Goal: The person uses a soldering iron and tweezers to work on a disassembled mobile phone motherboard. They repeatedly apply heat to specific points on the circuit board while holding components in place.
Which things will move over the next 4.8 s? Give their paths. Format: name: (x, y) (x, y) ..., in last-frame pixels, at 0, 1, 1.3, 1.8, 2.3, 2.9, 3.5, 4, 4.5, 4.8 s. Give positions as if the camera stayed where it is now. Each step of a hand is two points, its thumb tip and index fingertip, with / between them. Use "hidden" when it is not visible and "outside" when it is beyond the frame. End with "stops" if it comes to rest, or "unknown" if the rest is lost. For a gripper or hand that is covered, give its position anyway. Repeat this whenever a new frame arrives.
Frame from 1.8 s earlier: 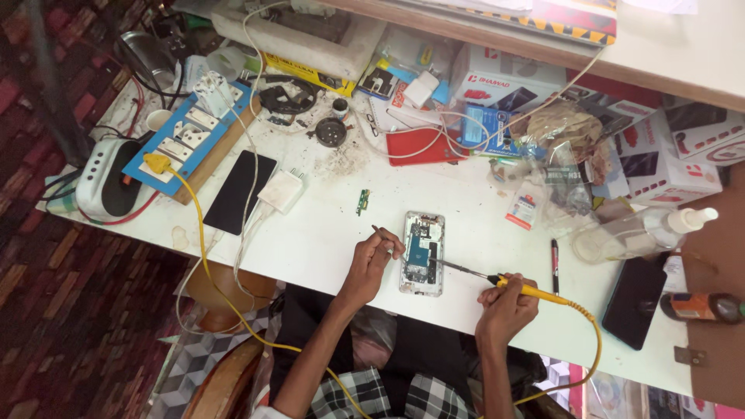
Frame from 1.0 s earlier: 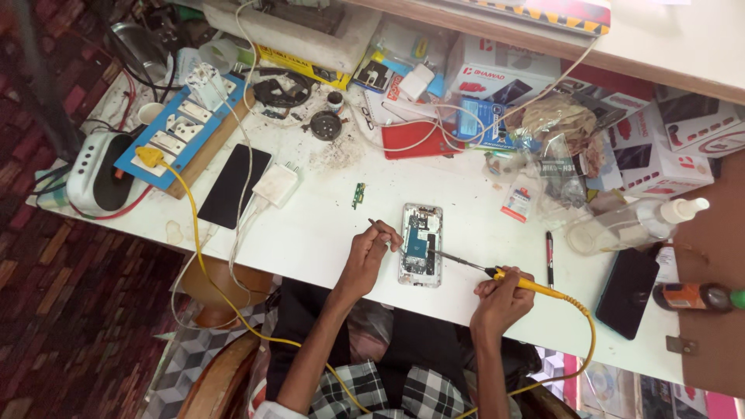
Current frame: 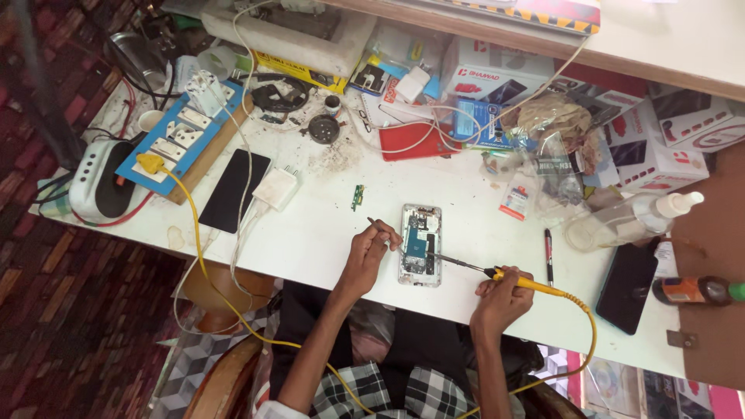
yellow soldering iron: (499, 275) (508, 276) (514, 262) (505, 268) (505, 277) (503, 272) (501, 276) (501, 279) (511, 278) (510, 275)
right hand: (516, 268)/(504, 273) (526, 269)/(511, 273) (535, 262)/(521, 258) (514, 264)/(508, 274) (521, 268)/(507, 273) (515, 266)/(503, 270) (514, 269)/(504, 277) (513, 272)/(504, 280) (528, 273)/(514, 274) (523, 265)/(512, 272)

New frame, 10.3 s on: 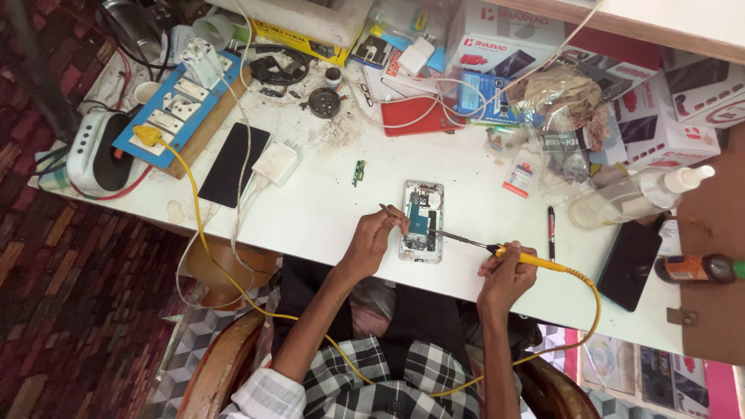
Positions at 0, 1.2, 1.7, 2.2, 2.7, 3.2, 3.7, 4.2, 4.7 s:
right hand: (517, 242)/(507, 250) (520, 246)/(511, 256) (522, 241)/(512, 249) (519, 242)/(510, 250) (519, 244)/(511, 253) (523, 245)/(514, 255) (518, 240)/(510, 250) (525, 247)/(520, 254) (531, 247)/(520, 256)

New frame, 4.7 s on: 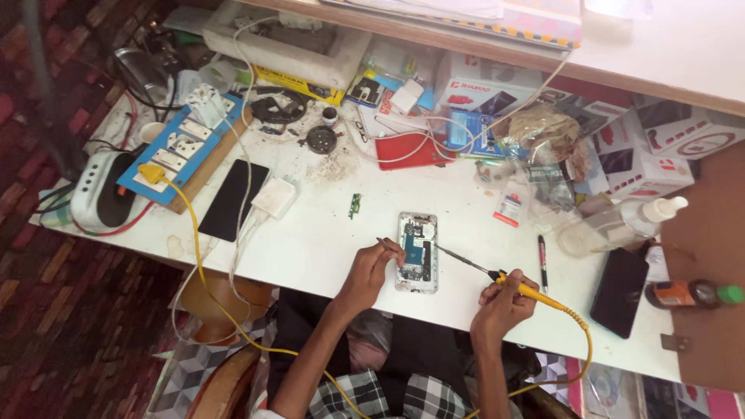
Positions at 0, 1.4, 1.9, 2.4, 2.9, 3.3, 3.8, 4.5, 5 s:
right hand: (519, 273)/(510, 283) (510, 274)/(503, 280) (507, 269)/(498, 278) (507, 269)/(502, 281) (506, 270)/(500, 281) (508, 267)/(499, 279) (508, 271)/(503, 281) (507, 273)/(502, 283) (505, 267)/(497, 273)

